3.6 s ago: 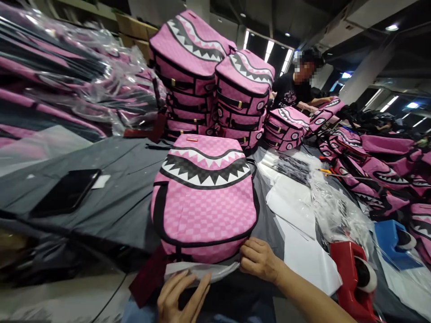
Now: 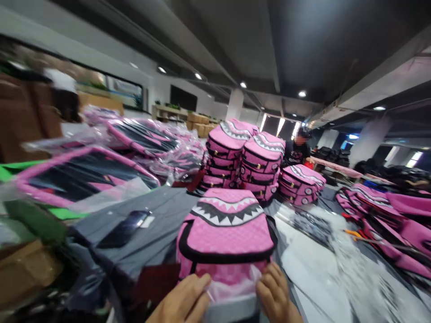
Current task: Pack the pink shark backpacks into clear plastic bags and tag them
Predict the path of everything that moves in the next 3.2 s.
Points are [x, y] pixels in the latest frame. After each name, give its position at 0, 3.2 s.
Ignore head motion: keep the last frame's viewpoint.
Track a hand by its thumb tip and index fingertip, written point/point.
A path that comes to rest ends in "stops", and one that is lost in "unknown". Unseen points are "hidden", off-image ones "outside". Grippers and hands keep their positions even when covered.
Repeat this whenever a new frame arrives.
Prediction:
pink shark backpack: [227, 238] [218, 246]
white handle wrapping strip: [232, 305] outside
left hand: [204, 311]/[212, 300] outside
right hand: [257, 287]/[248, 291] [259, 304]/[254, 316]

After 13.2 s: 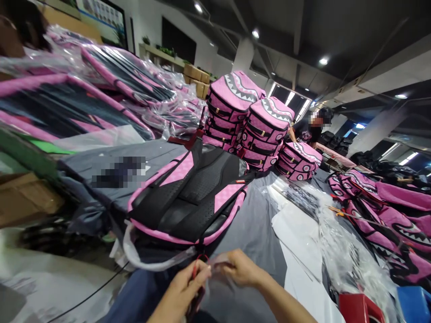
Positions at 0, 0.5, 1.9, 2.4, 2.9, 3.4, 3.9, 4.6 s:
dark red hang tag: [195, 292] [229, 297] [200, 279] [195, 275] hidden hidden hidden [201, 277]
small translucent plastic bag: [219, 283] [209, 260] [197, 299] [188, 300] [190, 295] [193, 288] [191, 318] [199, 301]
left hand: [207, 265]/[202, 282] [206, 290]/[205, 293] [193, 253]/[188, 253] [191, 258]/[190, 257] [198, 256]/[195, 256] unknown
right hand: [212, 267]/[209, 277] [200, 260]/[203, 249] [208, 244]/[202, 250] [200, 265]/[193, 251] [202, 269]/[194, 254] [206, 248]/[202, 253] [195, 260]/[198, 262] [205, 249]/[204, 258]

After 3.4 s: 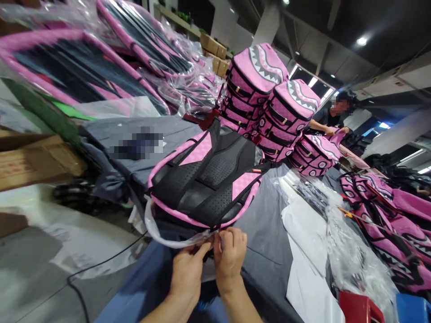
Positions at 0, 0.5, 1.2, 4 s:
small translucent plastic bag: [208, 267] [208, 296] [214, 281] [220, 278]
right hand: [221, 232]/[217, 237] [211, 243]/[213, 244] [221, 233]/[218, 242] [230, 238]/[226, 243]

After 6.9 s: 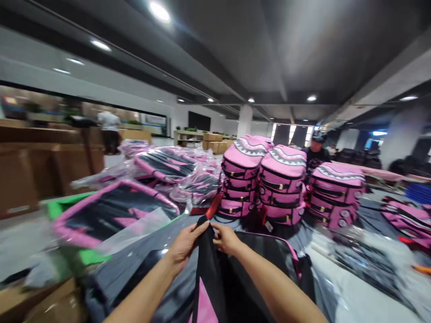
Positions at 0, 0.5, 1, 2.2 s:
pink shark backpack: [246, 278] [276, 258] [277, 267] [263, 280]

